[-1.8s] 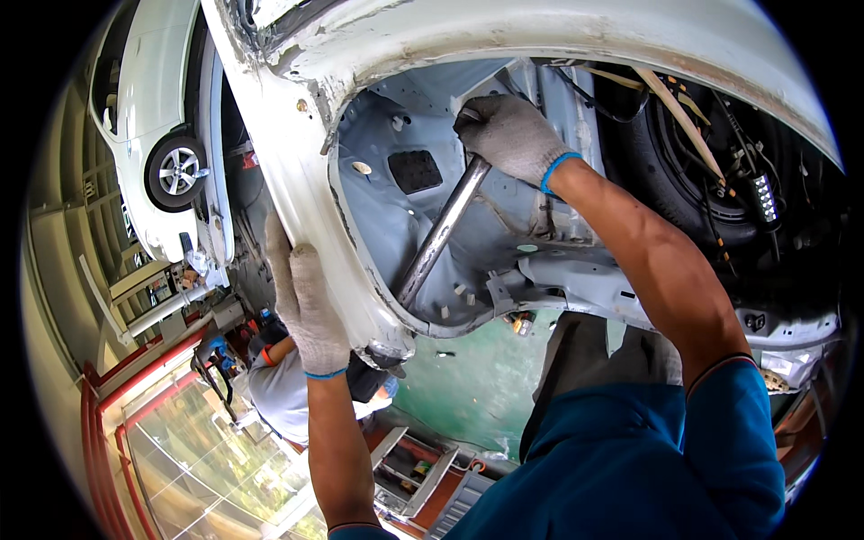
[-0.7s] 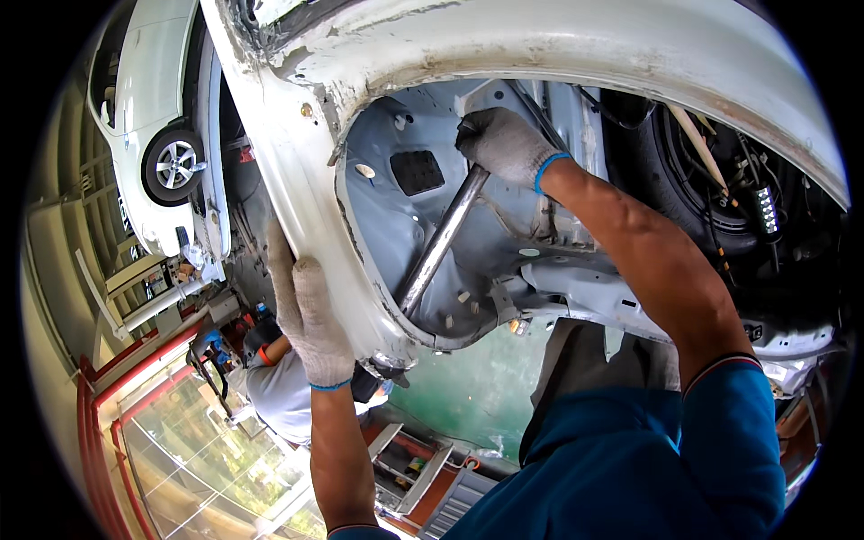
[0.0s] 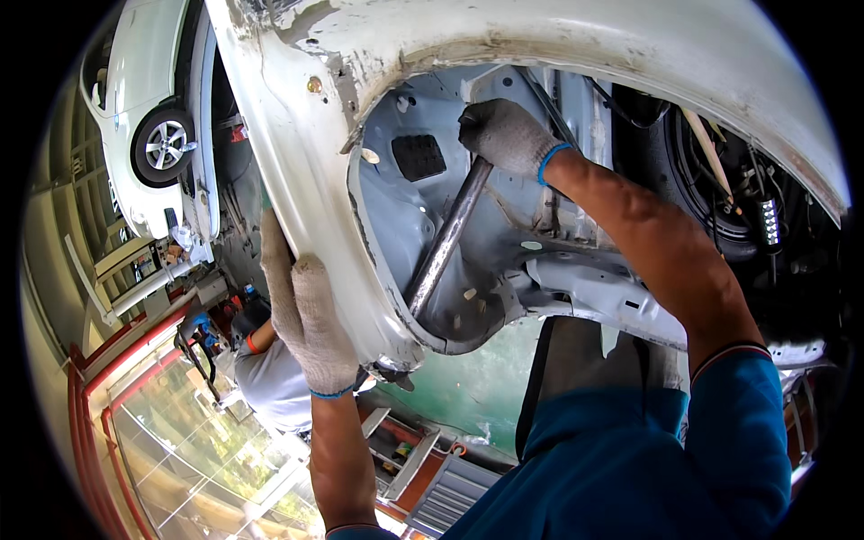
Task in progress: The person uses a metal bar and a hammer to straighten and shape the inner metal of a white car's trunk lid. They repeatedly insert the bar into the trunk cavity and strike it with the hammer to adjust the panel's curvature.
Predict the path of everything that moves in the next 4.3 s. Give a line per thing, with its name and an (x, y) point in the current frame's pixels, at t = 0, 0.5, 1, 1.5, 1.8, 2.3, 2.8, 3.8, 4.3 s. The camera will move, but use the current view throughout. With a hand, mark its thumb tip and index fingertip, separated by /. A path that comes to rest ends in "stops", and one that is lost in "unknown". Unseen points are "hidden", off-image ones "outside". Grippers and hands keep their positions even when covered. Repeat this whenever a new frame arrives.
steel-handled hammer: (451, 232) (473, 234) (463, 241) (490, 249) (474, 245) (470, 244) (473, 235) (488, 240) (489, 227)
right hand: (469, 137)/(466, 137) (496, 127)/(508, 134) (479, 143)/(487, 148) (527, 146)/(532, 154) (502, 148)/(509, 159) (489, 157)/(494, 164) (487, 155)/(491, 163) (503, 173)/(497, 173) (505, 150)/(498, 150)

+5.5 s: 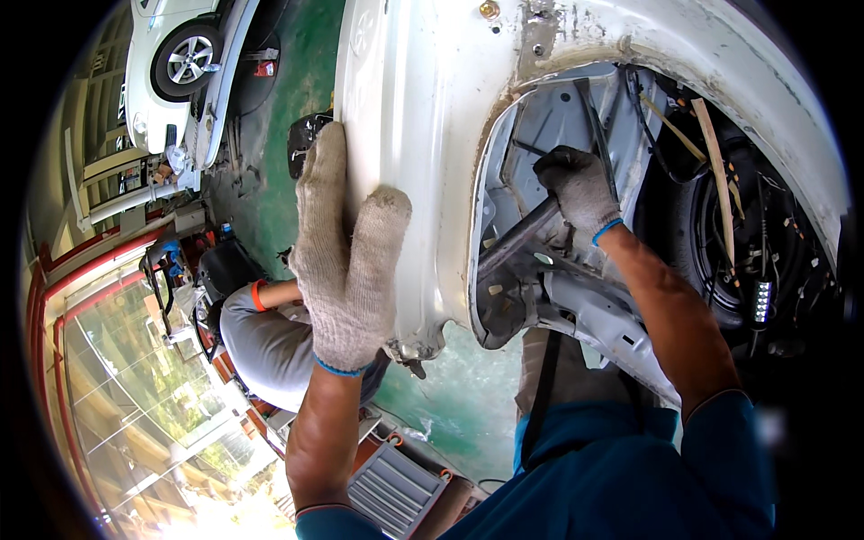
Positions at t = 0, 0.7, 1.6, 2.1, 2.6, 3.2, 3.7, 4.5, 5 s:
steel-handled hammer: (520, 234) (538, 213) hidden hidden hidden (547, 203) (516, 215) (494, 227) (494, 227)
left hand: (379, 187)/(331, 131) (404, 188)/(343, 128) (359, 236)/(351, 193) (359, 239)/(357, 195) (350, 234)/(357, 192) (338, 238)/(354, 190) (330, 240)/(350, 190) (378, 265)/(331, 217) (344, 259)/(332, 213)
right hand: (543, 175)/(536, 174) (547, 166)/(542, 167) (559, 154)/(555, 151) (571, 141)/(564, 135) (557, 153)/(553, 145) (548, 153)/(540, 154) (541, 156)/(535, 160) stops

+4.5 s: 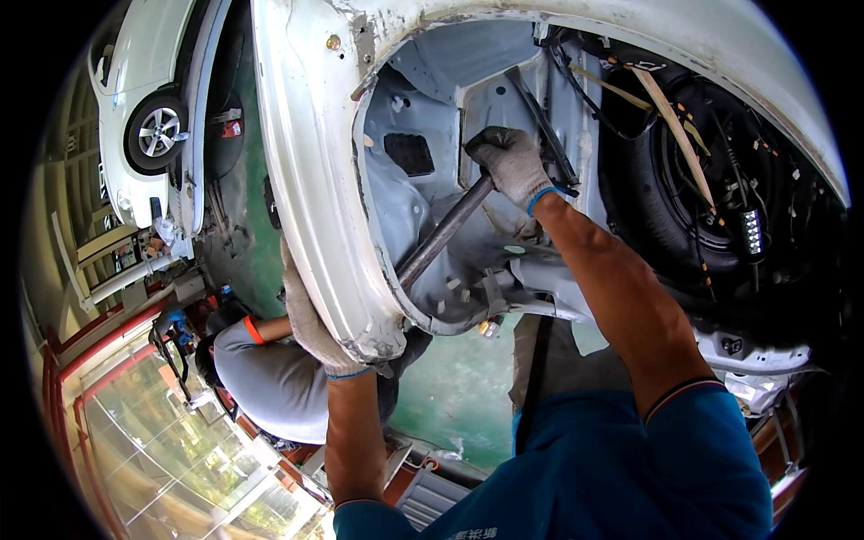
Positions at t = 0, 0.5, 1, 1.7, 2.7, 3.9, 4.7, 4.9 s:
steel-handled hammer: (450, 227) (450, 226) (451, 225) (443, 212) (422, 178) (419, 179) (470, 213) (469, 224)
left hand: (335, 279)/(290, 245) (306, 279)/(293, 243) (332, 280)/(293, 251) (334, 281)/(312, 263) (346, 273)/(291, 239) (300, 270)/(305, 225) (361, 276)/(285, 236) (363, 282)/(289, 248)
right hand: (472, 149)/(470, 156) (474, 148)/(472, 156) (475, 146)/(474, 152) (452, 130)/(451, 130) (417, 112)/(424, 107) (411, 112)/(422, 109) (493, 138)/(494, 133) (486, 156)/(487, 154)

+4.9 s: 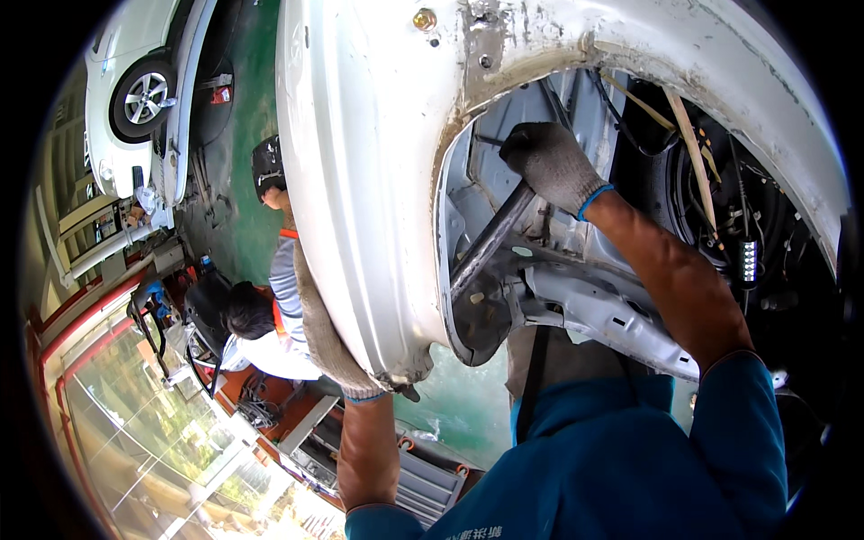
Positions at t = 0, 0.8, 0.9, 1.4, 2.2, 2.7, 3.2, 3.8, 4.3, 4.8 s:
steel-handled hammer: (494, 235) (462, 233) (460, 233) (466, 181) (452, 224) (630, 201) (654, 247) stops
flat-tipped metal pry bar: (555, 105) (555, 105) (555, 105) (555, 105) (555, 105) (555, 105) (618, 162) (677, 232) (591, 310) (540, 254)
left hand: (387, 299)/(298, 255) (299, 314)/(267, 274) (384, 360)/(347, 288) (486, 196)/(467, 175) (512, 194)/(484, 174) (616, 182)/(598, 159) (597, 167)/(595, 149) (666, 286)/(678, 255) (570, 282)/(592, 271) (507, 278)/(531, 255)
right hand: (513, 161)/(513, 158) (492, 143)/(490, 147) (497, 141)/(495, 144) (477, 132)/(477, 144) (485, 128)/(485, 128) (646, 158)/(633, 169) (696, 223)/(701, 213) (677, 236)/(656, 229) (631, 327)/(628, 293) (588, 202)/(585, 194)

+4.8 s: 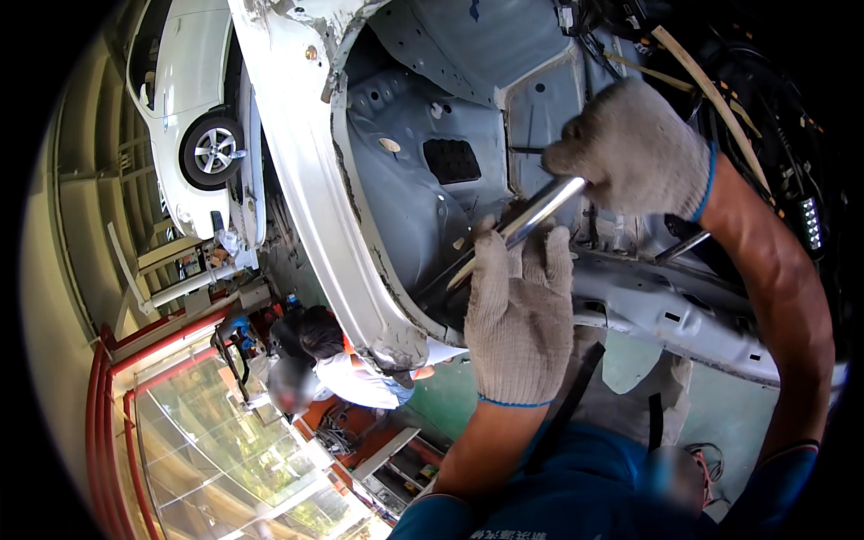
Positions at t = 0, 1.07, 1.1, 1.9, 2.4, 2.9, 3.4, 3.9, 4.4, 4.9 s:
flat-tipped metal pry bar: (524, 224) (455, 215) (453, 212) (463, 222) (456, 229) (451, 218) (437, 228) (399, 199) (408, 194) (394, 192)
left hand: (479, 248)/(499, 220) (301, 267)/(292, 231) (311, 265)/(295, 229) (334, 280)/(308, 239) (359, 289)/(312, 240) (358, 287)/(317, 233) (491, 191)/(476, 138) (499, 101)/(486, 78) (518, 104)/(503, 97) (509, 97)/(495, 88)
right hand: (582, 167)/(575, 159) (492, 61)/(500, 73) (487, 61)/(498, 73) (514, 64)/(513, 71) (494, 84)/(498, 94) (491, 92)/(492, 100) (493, 96)/(487, 103) (511, 82)/(499, 108) (699, 269)/(705, 264) (709, 260)/(709, 258)

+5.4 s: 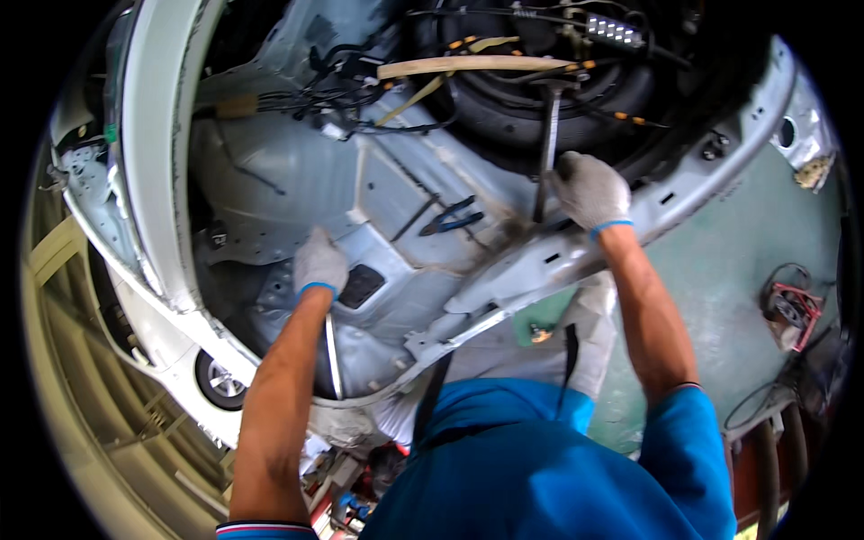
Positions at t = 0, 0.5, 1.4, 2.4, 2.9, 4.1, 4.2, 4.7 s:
steel-handled hammer: (549, 146) (547, 139) (457, 391) (434, 408) (425, 397) (518, 395) (415, 412) (419, 409)
right hand: (552, 174)/(569, 173) (540, 129)/(541, 143) (467, 418)/(462, 385) (446, 424)/(443, 395) (433, 418)/(449, 394) (441, 419)/(441, 405) (428, 419)/(431, 401) (429, 420)/(437, 405)

